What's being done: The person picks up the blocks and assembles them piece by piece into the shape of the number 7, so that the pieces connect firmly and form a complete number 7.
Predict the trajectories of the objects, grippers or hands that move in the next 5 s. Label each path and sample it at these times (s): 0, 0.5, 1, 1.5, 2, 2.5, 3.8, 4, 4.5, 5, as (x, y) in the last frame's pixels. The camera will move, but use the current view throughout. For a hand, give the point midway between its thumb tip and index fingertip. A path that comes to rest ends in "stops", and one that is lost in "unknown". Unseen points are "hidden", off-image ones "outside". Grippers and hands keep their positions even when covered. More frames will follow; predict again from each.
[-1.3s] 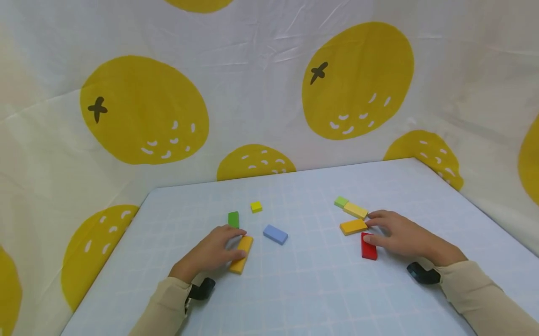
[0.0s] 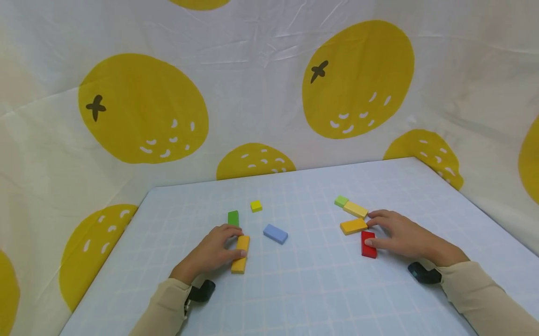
left hand: (243, 246) (242, 247) (240, 247) (240, 247) (241, 251) (240, 250) (243, 244) (243, 242) (244, 237) (248, 234)

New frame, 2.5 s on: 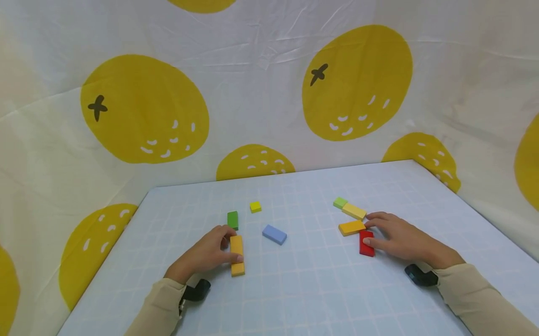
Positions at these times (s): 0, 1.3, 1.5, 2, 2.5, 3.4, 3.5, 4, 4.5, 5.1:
long yellow-orange block: (237, 255) (240, 252) (240, 251) (242, 247) (245, 246) (267, 245) (271, 244) (284, 242) (294, 239) (302, 242)
left hand: (239, 250) (243, 244) (243, 243) (244, 237) (247, 234) (269, 232) (272, 231) (287, 230) (297, 227) (304, 232)

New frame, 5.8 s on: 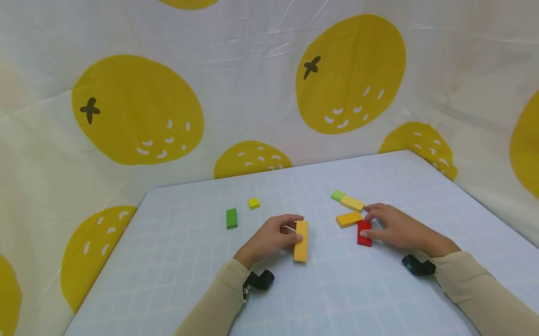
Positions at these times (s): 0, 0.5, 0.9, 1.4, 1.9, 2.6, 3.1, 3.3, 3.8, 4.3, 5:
left hand: (304, 230) (304, 235) (303, 236) (303, 236) (302, 236) (302, 237) (303, 241) (304, 241) (304, 241) (301, 236) (274, 217)

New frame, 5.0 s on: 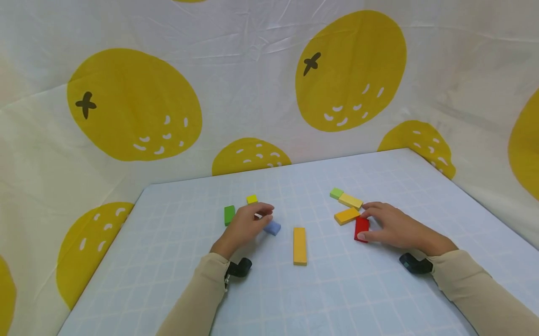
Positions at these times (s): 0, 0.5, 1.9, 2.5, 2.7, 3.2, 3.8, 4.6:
red block: (361, 230) (362, 229) (362, 228) (361, 228) (360, 229) (356, 227) (355, 226) (346, 224)
right hand: (361, 231) (361, 231) (359, 229) (358, 231) (358, 230) (354, 230) (352, 229) (344, 223)

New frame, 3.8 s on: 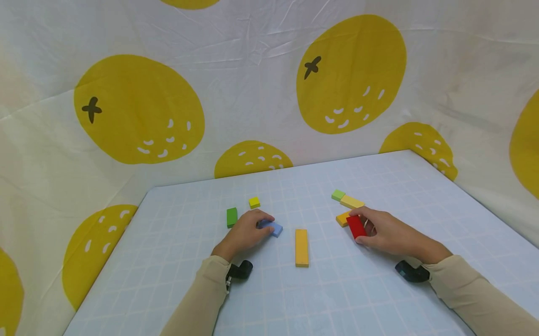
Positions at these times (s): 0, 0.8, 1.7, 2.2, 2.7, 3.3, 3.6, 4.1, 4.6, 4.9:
red block: (356, 228) (347, 225) (323, 217) (314, 215) (309, 213) (305, 213) (303, 212) stops
right hand: (353, 230) (345, 225) (323, 215) (313, 213) (309, 211) (305, 210) (303, 209) stops

